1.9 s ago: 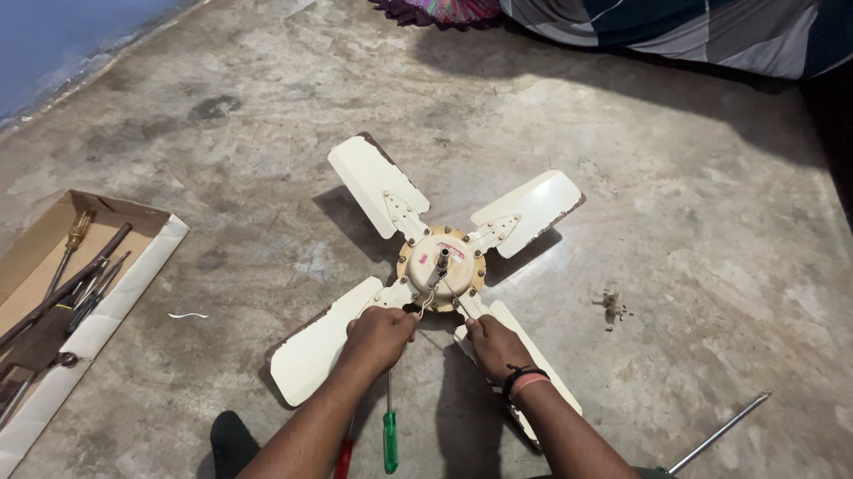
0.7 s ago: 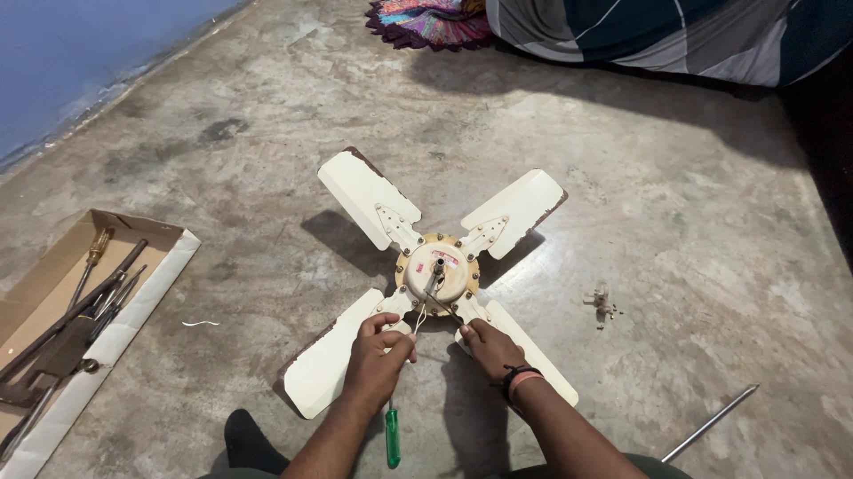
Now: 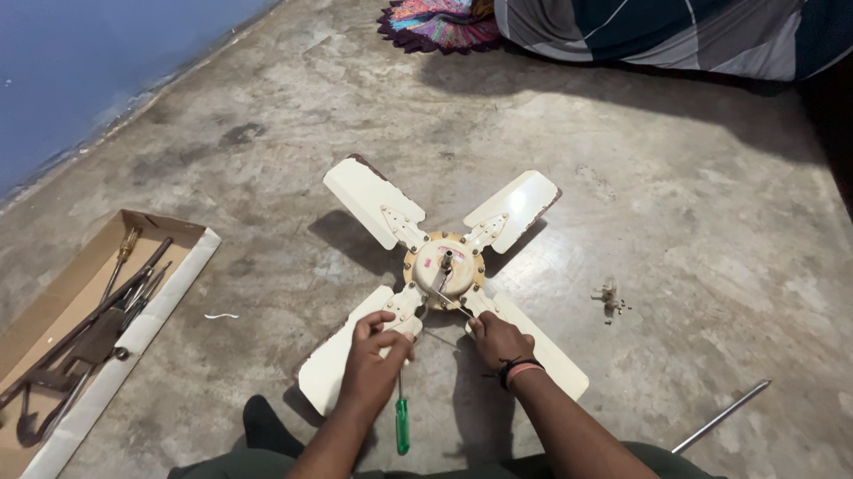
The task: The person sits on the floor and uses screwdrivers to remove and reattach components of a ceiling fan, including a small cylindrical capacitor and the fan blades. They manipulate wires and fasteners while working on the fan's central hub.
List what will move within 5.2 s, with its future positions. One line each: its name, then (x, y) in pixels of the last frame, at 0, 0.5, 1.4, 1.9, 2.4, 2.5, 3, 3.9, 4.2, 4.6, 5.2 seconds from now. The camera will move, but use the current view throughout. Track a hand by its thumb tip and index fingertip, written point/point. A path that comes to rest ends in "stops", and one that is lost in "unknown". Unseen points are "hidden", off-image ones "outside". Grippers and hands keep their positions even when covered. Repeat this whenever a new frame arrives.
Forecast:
white cylindrical capacitor with wires: (391, 350) (421, 404) (456, 441) outside outside outside outside outside outside outside (479, 478)
left hand: (412, 342)/(413, 356) (424, 366)/(438, 373) (449, 396)/(457, 398) outside outside outside outside outside outside outside outside
right hand: (472, 320)/(477, 329) (470, 380)/(473, 367) (479, 395)/(477, 396) unknown

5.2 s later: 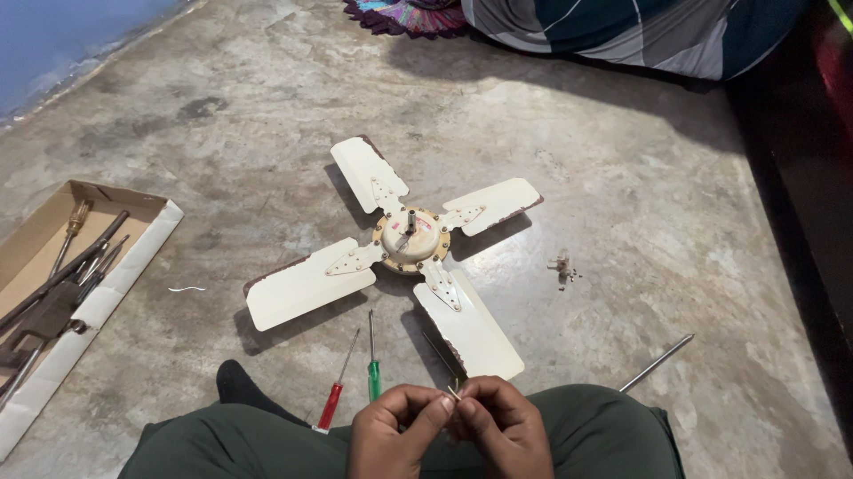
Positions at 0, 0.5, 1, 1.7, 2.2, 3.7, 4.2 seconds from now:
white cylindrical capacitor with wires: (452, 404) (438, 408) (428, 438) (437, 424) (423, 426) (430, 451) (542, 295)
left hand: (444, 404)/(449, 406) (428, 400)/(433, 401) (415, 412)/(412, 414) (426, 407)/(422, 404) (419, 408)/(408, 412) (465, 439)/(460, 428) (546, 274)/(544, 276)
right hand: (467, 403)/(460, 399) (456, 397)/(447, 391) (451, 400)/(440, 400) (465, 391)/(455, 387) (455, 391)/(443, 388) (549, 321)/(485, 281) (556, 286)/(541, 279)

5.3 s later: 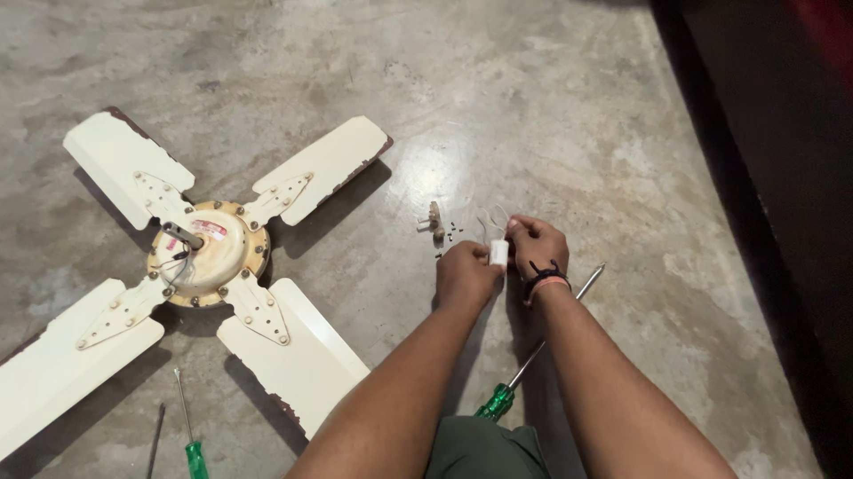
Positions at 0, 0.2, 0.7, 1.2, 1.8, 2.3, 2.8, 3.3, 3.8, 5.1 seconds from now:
cream four-blade ceiling fan: (201, 250) (201, 250) (201, 250) (201, 250) (201, 250) (201, 254) (200, 250) (197, 250) (199, 250) (225, 248)
left hand: (500, 265)/(486, 253) (500, 258)/(491, 254) (478, 273)/(458, 254) (335, 273)/(314, 246) (123, 354)/(109, 320) (145, 328)/(127, 291) (149, 286)/(160, 259) (152, 285)/(147, 267) (149, 283)/(149, 268) (199, 290)/(215, 285)
right hand: (513, 222)/(512, 222) (516, 220)/(518, 220) (512, 227)/(524, 223) (380, 229)/(398, 218) (242, 329)/(265, 289) (235, 358)/(241, 289) (177, 280)/(174, 255) (178, 282)/(177, 258) (184, 272)/(184, 259) (220, 256)/(211, 257)

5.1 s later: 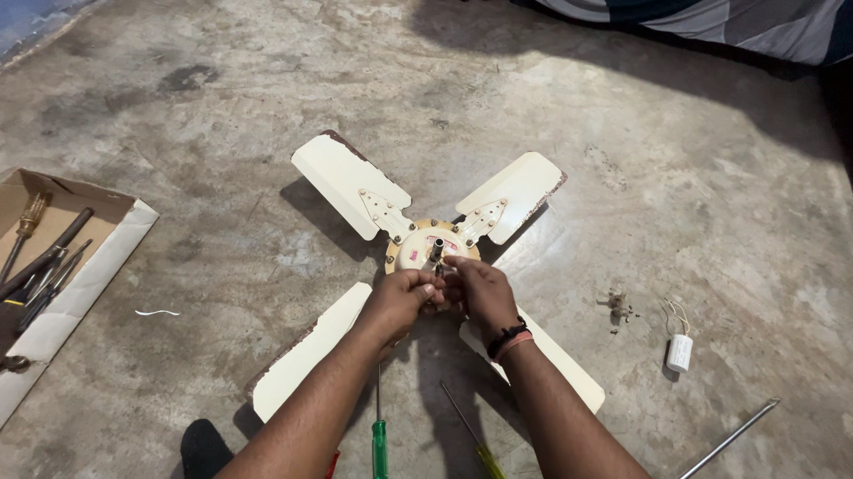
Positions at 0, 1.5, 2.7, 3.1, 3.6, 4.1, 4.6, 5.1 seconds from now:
small green-handled screwdriver: (378, 428) (378, 428) (378, 428) (378, 428) (378, 428) (378, 428) (396, 429) (429, 378)
yellow-handled screwdriver: (478, 447) (478, 447) (478, 447) (478, 447) (478, 447) (478, 447) (471, 410) (472, 366)
left hand: (433, 287)/(442, 287) (433, 272)/(444, 282) (433, 301)/(437, 307) (393, 357)/(389, 353) (425, 390)/(412, 384) (411, 423)/(401, 408) (398, 427)/(400, 408) (435, 404)/(435, 366)
right hand: (458, 265)/(444, 264) (442, 289)/(436, 300) (453, 294)/(440, 292) (472, 338)/(463, 331) (501, 392)/(495, 378) (498, 422)/(499, 395) (478, 422)/(485, 411) (477, 374)/(465, 349)

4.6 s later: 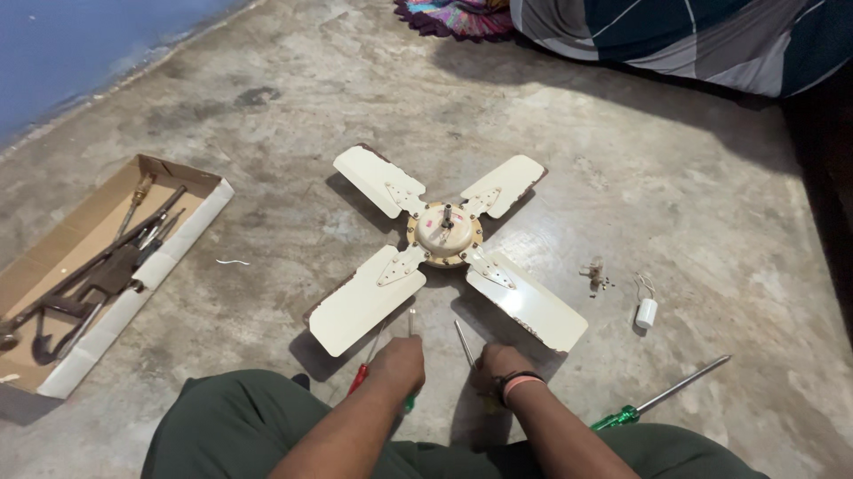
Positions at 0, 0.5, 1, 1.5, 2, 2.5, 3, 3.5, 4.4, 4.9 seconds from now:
small green-handled screwdriver: (411, 366) (439, 306) (433, 317) (430, 338) (428, 364) (428, 364) (428, 364) (436, 349) (460, 274) (449, 289)
yellow-handled screwdriver: (472, 362) (471, 303) (464, 307) (460, 335) (467, 290) (460, 282) (439, 357) (439, 365) (420, 276) (413, 247)
left hand: (411, 368)/(413, 356) (443, 331)/(442, 304) (435, 331)/(430, 309) (435, 352)/(425, 337) (408, 319)/(400, 286) (382, 326)/(366, 251) (385, 332)/(369, 260) (403, 301)/(387, 269) (441, 242)/(445, 233) (453, 258)/(453, 247)
right hand: (478, 373)/(484, 367) (475, 313)/(466, 297) (462, 313)/(469, 300) (458, 331)/(461, 318) (472, 293)/(474, 286) (467, 288)/(471, 284) (432, 352)/(448, 352) (431, 357)/(442, 353) (456, 284)/(445, 275) (452, 285)/(444, 278)

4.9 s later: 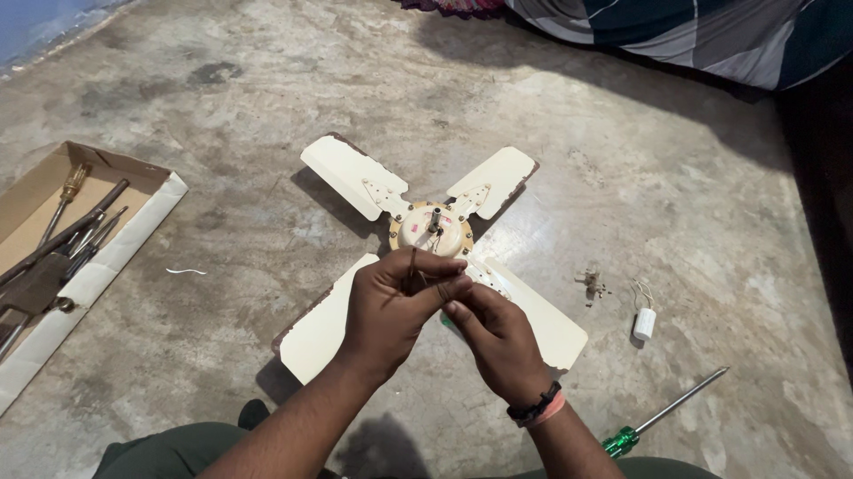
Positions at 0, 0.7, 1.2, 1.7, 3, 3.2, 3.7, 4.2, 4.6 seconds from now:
small green-handled screwdriver: (449, 313) (437, 332) (434, 302) (427, 300) (297, 272) (286, 278) (308, 279) (458, 299) (479, 297)
yellow-handled screwdriver: (413, 273) (395, 263) (391, 311) (387, 299) (263, 251) (262, 251) (258, 270) (254, 290) (254, 290)
left hand: (459, 284)/(459, 270) (445, 274)/(442, 248) (426, 263)/(419, 237) (422, 260)/(417, 239) (257, 253)/(266, 237) (255, 259)/(262, 245) (278, 242)/(279, 221) (400, 286)/(388, 243) (402, 322)/(375, 250)
right hand: (453, 307)/(443, 298) (447, 316)/(424, 318) (433, 321)/(427, 298) (433, 320)/(414, 297) (293, 276)/(292, 263) (282, 280)/(281, 269) (305, 275)/(304, 264) (457, 299)/(449, 286) (487, 307)/(477, 294)

